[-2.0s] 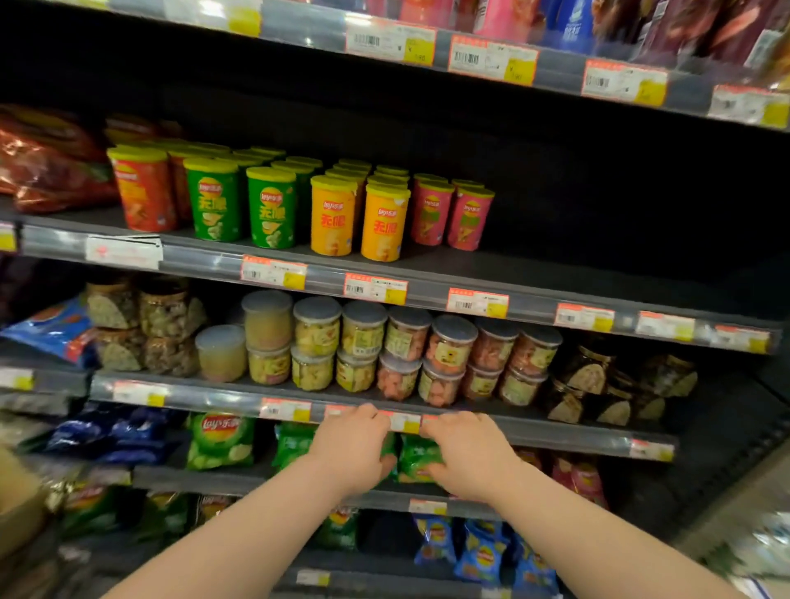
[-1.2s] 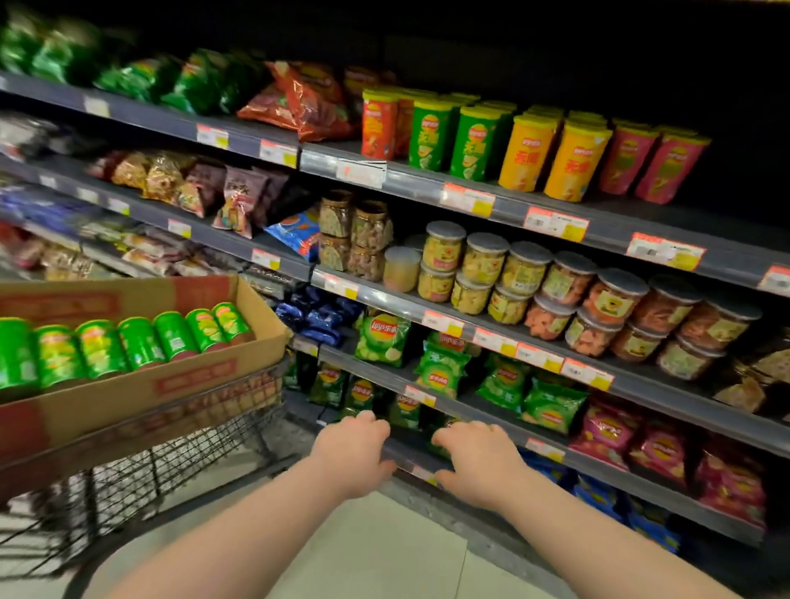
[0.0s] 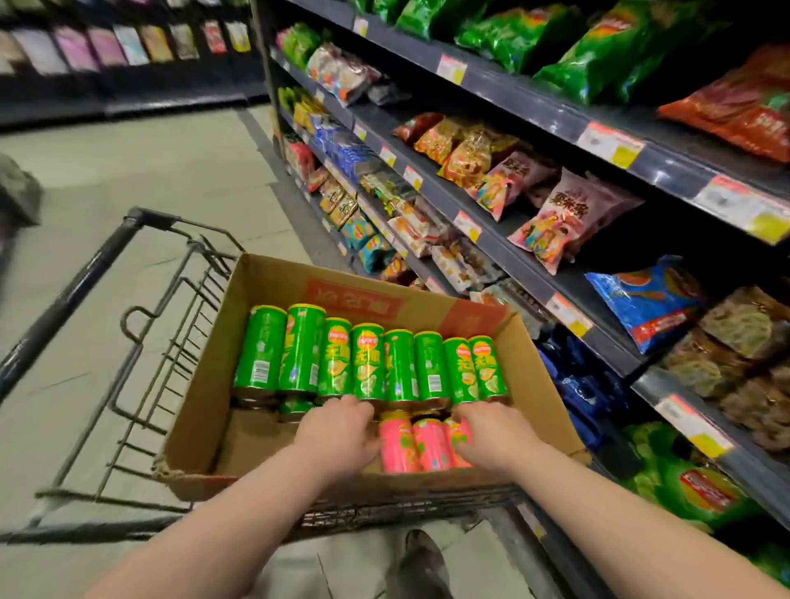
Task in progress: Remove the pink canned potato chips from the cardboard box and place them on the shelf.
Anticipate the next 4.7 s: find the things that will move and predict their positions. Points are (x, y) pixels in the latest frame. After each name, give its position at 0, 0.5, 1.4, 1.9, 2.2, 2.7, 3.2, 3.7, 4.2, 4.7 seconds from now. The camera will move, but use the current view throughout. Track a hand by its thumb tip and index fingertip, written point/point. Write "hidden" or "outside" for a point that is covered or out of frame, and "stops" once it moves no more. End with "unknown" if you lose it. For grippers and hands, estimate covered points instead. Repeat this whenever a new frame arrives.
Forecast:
pink chip can: (397, 445) (397, 445) (391, 451) (393, 436) (396, 400) (425, 424) (579, 542) outside hidden hidden
pink chip can: (431, 445) (431, 445) (422, 452) (442, 431) (449, 405) (488, 442) outside hidden hidden hidden
left hand: (381, 435)/(370, 413) (393, 430)/(379, 422) (406, 453)/(376, 450) (412, 421)/(384, 432) (413, 401)/(384, 394) (453, 439)/(409, 395) (622, 581)/(564, 482) unknown
right hand: (454, 437)/(452, 413) (448, 434)/(447, 428) (411, 454)/(439, 429) (426, 418)/(447, 414) (438, 403)/(459, 386) (473, 443)/(513, 407) outside/(720, 554) unknown

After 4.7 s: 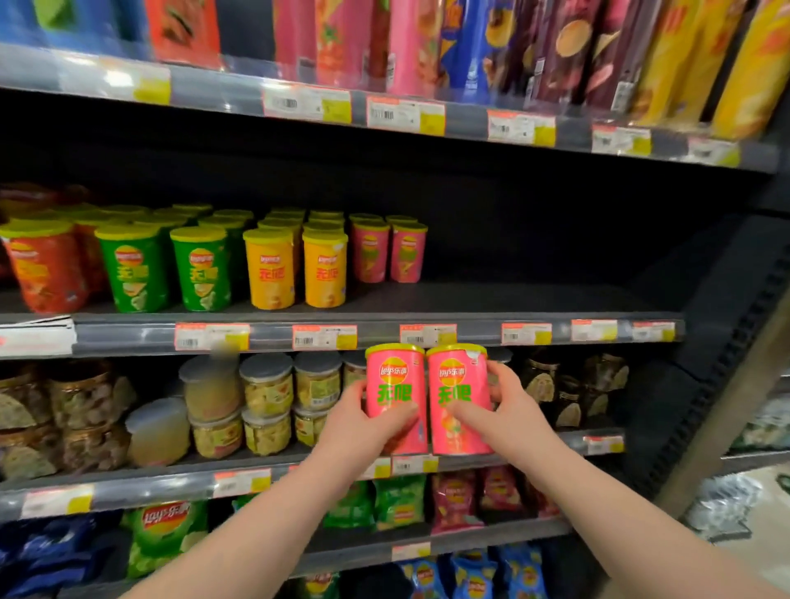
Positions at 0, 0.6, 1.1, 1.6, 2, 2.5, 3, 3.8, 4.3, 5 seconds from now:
pink chip can: (396, 398) (352, 307) (334, 296) (331, 293) (347, 288) (400, 265) (419, 264) stops
pink chip can: (459, 398) (410, 273) (379, 264) (377, 261) stops
left hand: (418, 405)/(390, 383) (367, 309)/(347, 295) (350, 296)/(324, 284) (344, 293)/(320, 280) (358, 292)/(336, 273) (425, 276)/(387, 240) (394, 324)/(377, 328) (395, 319)/(381, 302) (396, 329)/(386, 321) (384, 435)/(379, 404)
right hand: (447, 403)/(476, 360) (399, 273)/(421, 251) (373, 274)/(388, 249) (368, 282)/(381, 260) (372, 273)/(390, 255) (392, 270)/(397, 250) (414, 270)/(424, 253) (408, 280)/(421, 258) (414, 294)/(418, 272) (397, 430)/(400, 411)

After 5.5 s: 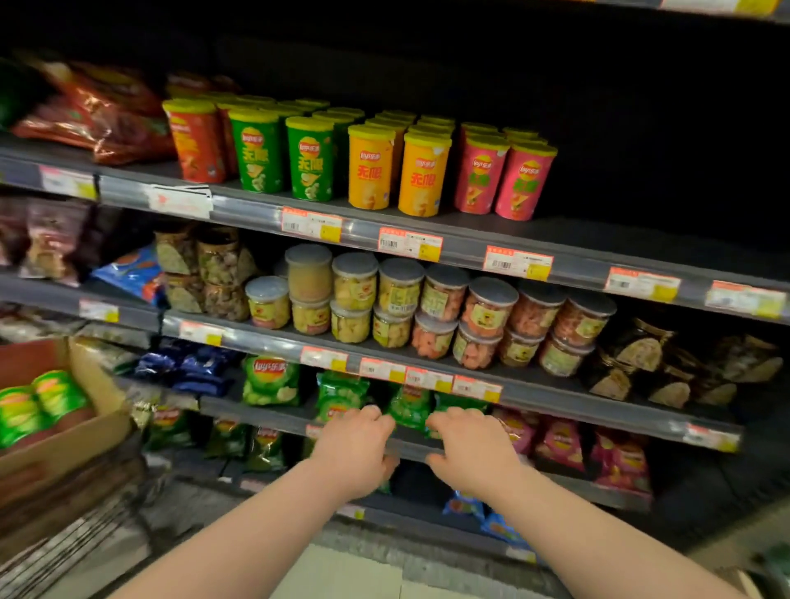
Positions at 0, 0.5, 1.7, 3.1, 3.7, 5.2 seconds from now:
pink chip can: hidden hidden outside (39, 482) (41, 504) outside
pink chip can: hidden hidden outside (73, 451) (73, 467) outside
left hand: (398, 451)/(388, 425) (262, 553)/(248, 521) outside (22, 492)/(10, 503) (55, 491)/(30, 517) outside
right hand: (424, 450)/(427, 416) (301, 541)/(300, 498) outside (65, 462)/(87, 443) (61, 484)/(96, 455) outside

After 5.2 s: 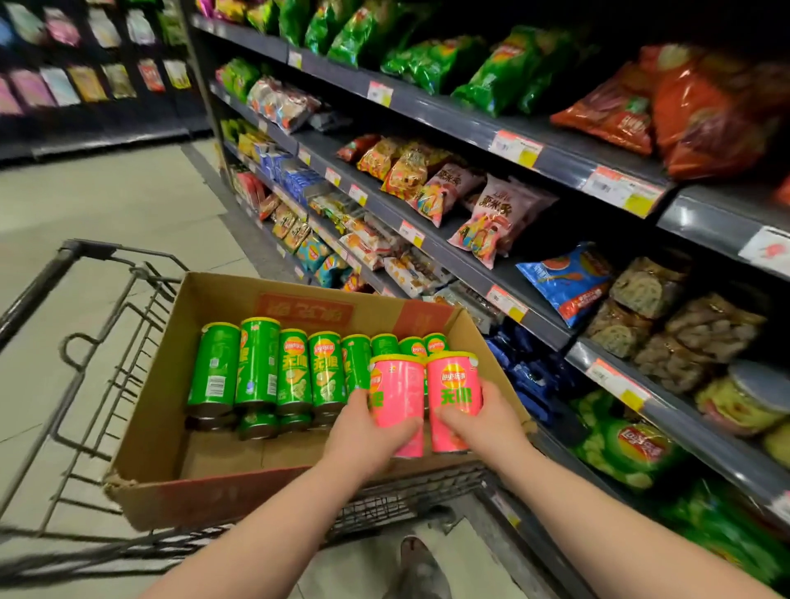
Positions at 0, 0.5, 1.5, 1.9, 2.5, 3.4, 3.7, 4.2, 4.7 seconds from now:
pink chip can: (396, 405) (489, 450) outside outside outside outside outside outside hidden
pink chip can: (454, 401) (579, 469) hidden hidden hidden outside outside outside outside
left hand: (418, 417)/(376, 393) (519, 476)/(471, 433) unknown
right hand: (437, 412)/(458, 388) (548, 479)/(583, 448) unknown

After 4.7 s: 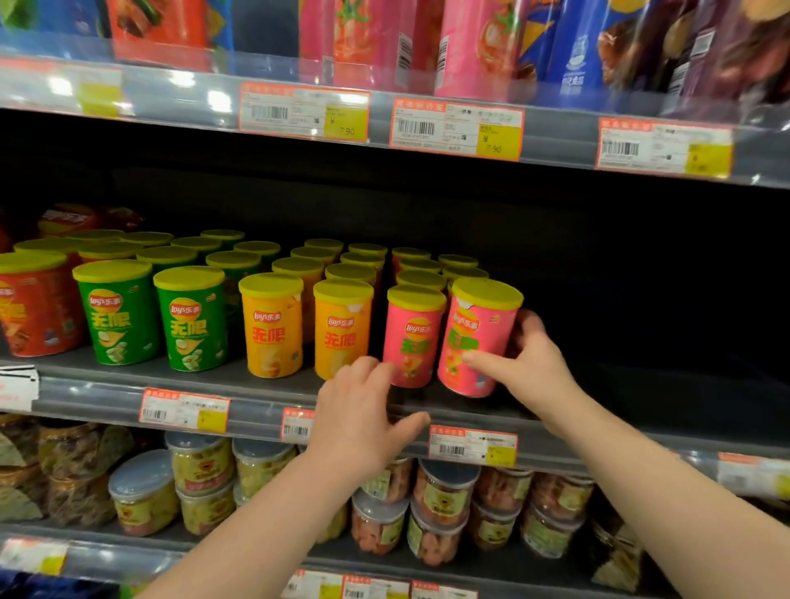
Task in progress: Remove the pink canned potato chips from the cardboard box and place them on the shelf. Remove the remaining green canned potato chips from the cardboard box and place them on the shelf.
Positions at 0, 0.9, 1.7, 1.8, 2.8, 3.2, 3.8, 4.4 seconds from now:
left hand: (430, 411)/(400, 364) (399, 454)/(381, 420) (405, 444)/(392, 420) (402, 455)/(392, 433) outside outside outside unknown
right hand: (461, 357)/(491, 311) (460, 375)/(484, 335) (477, 395)/(491, 350) (471, 414)/(474, 372) outside outside outside unknown

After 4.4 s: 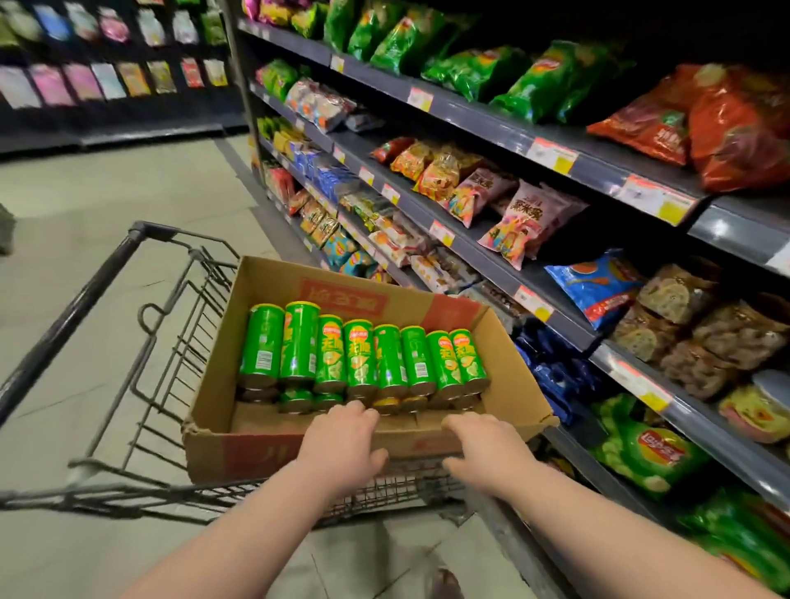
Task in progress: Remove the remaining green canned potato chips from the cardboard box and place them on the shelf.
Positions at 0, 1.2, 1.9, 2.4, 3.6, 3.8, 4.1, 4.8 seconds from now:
green chip can: (262, 346) (266, 331) (280, 344) (296, 366) (373, 375) (414, 399) (480, 430) outside
green chip can: (300, 343) (301, 339) (312, 332) (355, 346) (434, 378) (477, 410) (556, 466) outside
left hand: (389, 444)/(377, 412) (290, 354)/(261, 335) (287, 357)/(258, 343) (314, 364)/(274, 357) (395, 382)/(348, 343) (436, 412)/(398, 366) (508, 449)/(466, 386) outside
right hand: (440, 453)/(439, 419) (294, 336)/(320, 332) (299, 328)/(323, 311) (341, 342)/(364, 326) (418, 367)/(456, 340) (460, 400)/(495, 373) (537, 446)/(578, 420) outside

